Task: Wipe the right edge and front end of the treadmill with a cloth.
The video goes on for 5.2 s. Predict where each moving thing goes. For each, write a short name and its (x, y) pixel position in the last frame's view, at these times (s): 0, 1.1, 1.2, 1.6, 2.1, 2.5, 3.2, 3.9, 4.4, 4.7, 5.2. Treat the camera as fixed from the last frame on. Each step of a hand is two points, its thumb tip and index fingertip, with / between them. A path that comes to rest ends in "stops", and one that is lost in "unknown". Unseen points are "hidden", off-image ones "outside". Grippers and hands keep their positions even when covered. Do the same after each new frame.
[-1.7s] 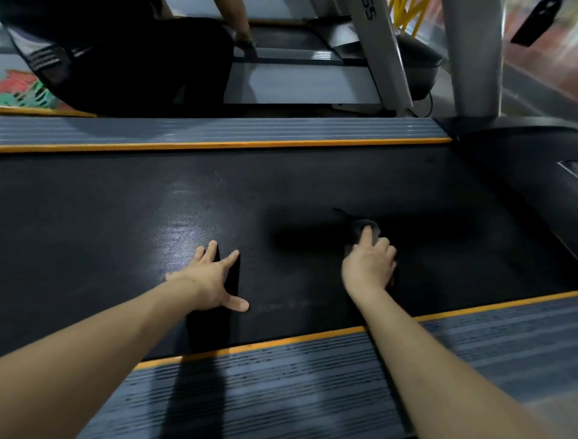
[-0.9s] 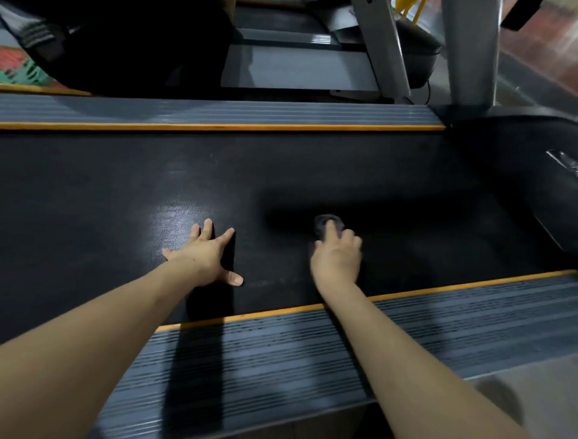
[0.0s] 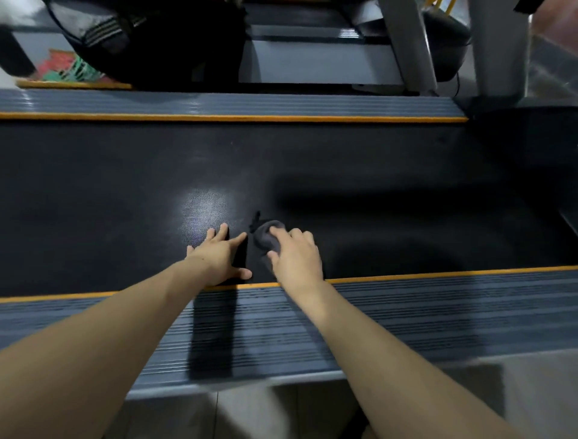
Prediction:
dark gray cloth: (267, 238) (277, 240) (278, 240) (292, 240) (384, 235) (365, 211) (368, 132) (403, 125) (402, 125) (415, 123) (448, 126)
left hand: (253, 273)/(245, 230) (252, 272)/(247, 230) (252, 273)/(247, 230) (262, 245)/(252, 232) (315, 246)/(311, 227) (330, 215)/(327, 199) (346, 150)/(338, 136) (353, 150)/(344, 134) (371, 153)/(361, 131) stops
right hand: (272, 250)/(275, 226) (279, 251)/(285, 229) (279, 251)/(286, 228) (298, 251)/(298, 228) (382, 244)/(392, 227) (368, 218)/(373, 201) (372, 135)/(374, 126) (408, 130)/(408, 122) (408, 131)/(407, 124) (415, 133)/(415, 128) (453, 132)/(454, 126)

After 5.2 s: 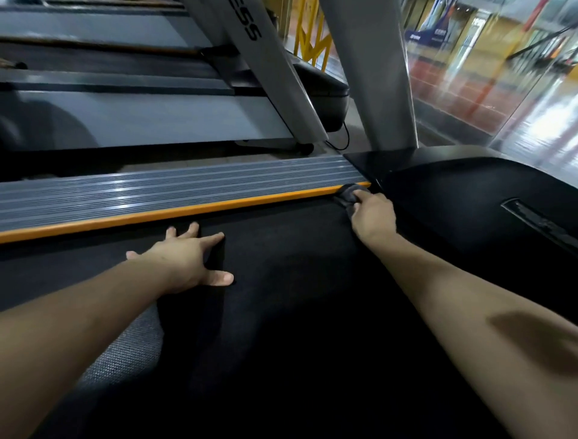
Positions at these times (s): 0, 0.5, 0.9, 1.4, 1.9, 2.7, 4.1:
dark gray cloth: (350, 196) (327, 200) (302, 203) (360, 195) (339, 197) (360, 210) (273, 237)
left hand: (236, 278)/(223, 230) (235, 276)/(224, 229) (234, 279)/(226, 230) (264, 298)/(257, 243) (263, 296)/(255, 242) (258, 316)/(230, 249) (258, 314)/(233, 249)
right hand: (358, 206)/(357, 196) (337, 211)/(332, 204) (306, 219)/(301, 211) (363, 207)/(365, 202) (348, 208)/(345, 198) (365, 219)/(366, 208) (283, 258)/(276, 239)

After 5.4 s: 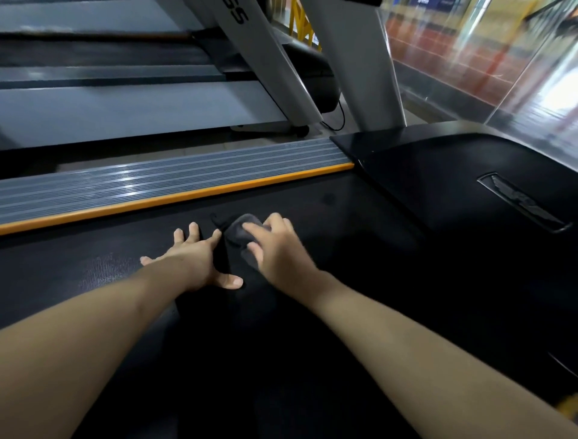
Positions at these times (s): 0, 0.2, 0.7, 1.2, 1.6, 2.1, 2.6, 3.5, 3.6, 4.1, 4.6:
dark gray cloth: (244, 234) (363, 196) (261, 235) (231, 257) (327, 233) (389, 214) (394, 216) (339, 245) (281, 277) (349, 247) (393, 244)
left hand: (244, 284)/(221, 227) (244, 284)/(222, 228) (244, 283)/(220, 232) (242, 322)/(215, 260) (269, 330)/(239, 261) (266, 327)/(238, 259) (265, 327)/(238, 259) (266, 326)/(238, 258) (268, 329)/(237, 258) (267, 324)/(240, 258) (266, 359)/(238, 290)
right hand: (254, 249)/(249, 231) (365, 204)/(365, 196) (277, 250)/(273, 233) (244, 271)/(239, 253) (330, 248)/(331, 238) (395, 224)/(398, 213) (395, 227)/(398, 216) (348, 263)/(342, 249) (298, 292)/(289, 271) (354, 266)/(355, 249) (396, 258)/(400, 243)

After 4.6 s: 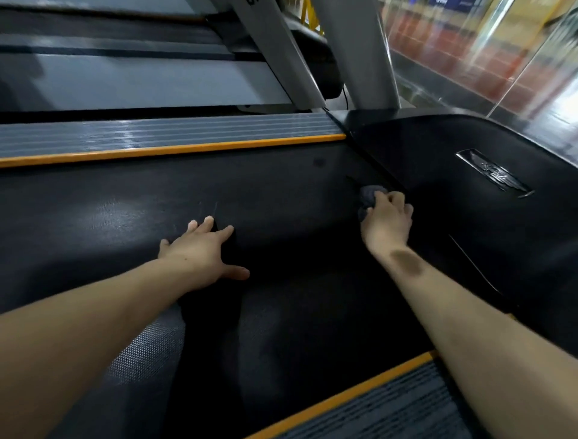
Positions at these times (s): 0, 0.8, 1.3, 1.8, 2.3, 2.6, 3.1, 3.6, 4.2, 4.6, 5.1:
dark gray cloth: (370, 197) (270, 229) (378, 203) (403, 203) (334, 229) (389, 224) (423, 222) (379, 243) (347, 253) (333, 277) (432, 251)
left hand: (250, 273)/(232, 222) (249, 272)/(232, 221) (247, 264)/(237, 235) (257, 271)/(247, 244) (257, 279)/(254, 250) (262, 287)/(261, 261) (260, 290)/(261, 264) (264, 299)/(266, 268) (267, 313)/(265, 278) (261, 330)/(262, 294) (272, 323)/(276, 287)
right hand: (371, 208)/(377, 197) (279, 251)/(278, 229) (379, 223)/(383, 210) (409, 220)/(412, 207) (344, 249)/(341, 228) (387, 244)/(392, 228) (427, 239)/(433, 226) (385, 260)/(384, 243) (357, 268)/(352, 249) (339, 290)/(343, 265) (440, 264)/(442, 251)

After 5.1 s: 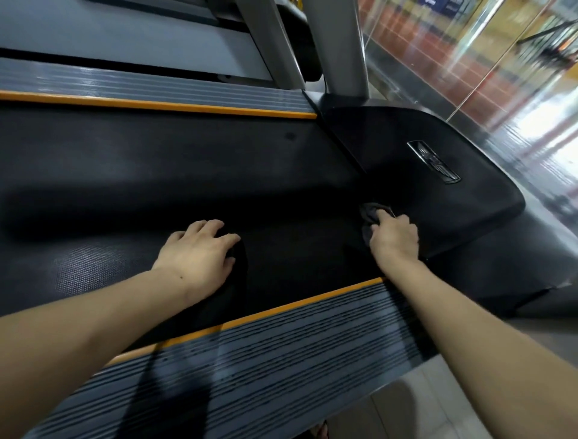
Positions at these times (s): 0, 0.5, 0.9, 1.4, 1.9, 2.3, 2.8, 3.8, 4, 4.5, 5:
dark gray cloth: (372, 216) (351, 220) (309, 236) (370, 229) (325, 240) (183, 270) (177, 185) (127, 141) (155, 119) (92, 177) (12, 306)
left hand: (234, 255)/(241, 229) (231, 276)/(233, 244) (226, 280)/(230, 251) (217, 289)/(227, 257) (206, 294)/(215, 264) (121, 309)/(133, 279) (79, 255)/(91, 227) (25, 201)/(37, 181) (19, 185)/(31, 167) outside outside
right hand: (377, 226)/(380, 217) (356, 231)/(356, 216) (312, 244)/(319, 230) (378, 233)/(381, 221) (328, 248)/(337, 231) (189, 278)/(195, 252) (188, 193)/(195, 176) (139, 146)/(133, 133) (160, 126)/(164, 119) (103, 185)/(90, 166) (36, 321)/(15, 291)

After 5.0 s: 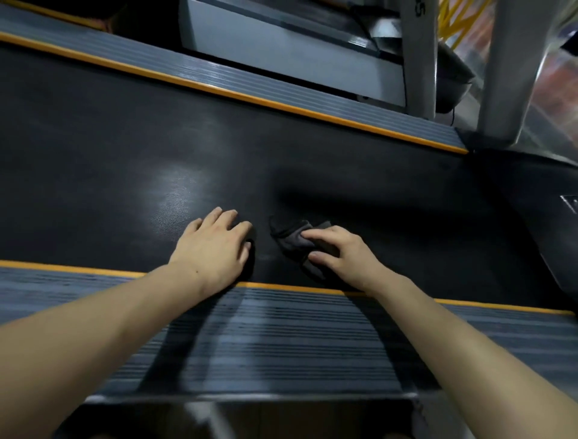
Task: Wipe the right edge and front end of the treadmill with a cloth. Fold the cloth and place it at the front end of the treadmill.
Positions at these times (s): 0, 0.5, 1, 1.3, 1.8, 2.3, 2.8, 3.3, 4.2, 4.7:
dark gray cloth: (301, 242) (287, 240) (158, 327) (122, 338) outside outside outside outside outside outside
left hand: (249, 240)/(249, 224) (193, 273)/(195, 244) (146, 418)/(138, 340) (47, 400)/(40, 404) outside outside outside outside outside outside
right hand: (311, 255)/(304, 233) (291, 248)/(297, 211) (168, 319)/(198, 259) (146, 357)/(213, 274) outside/(63, 207) unknown

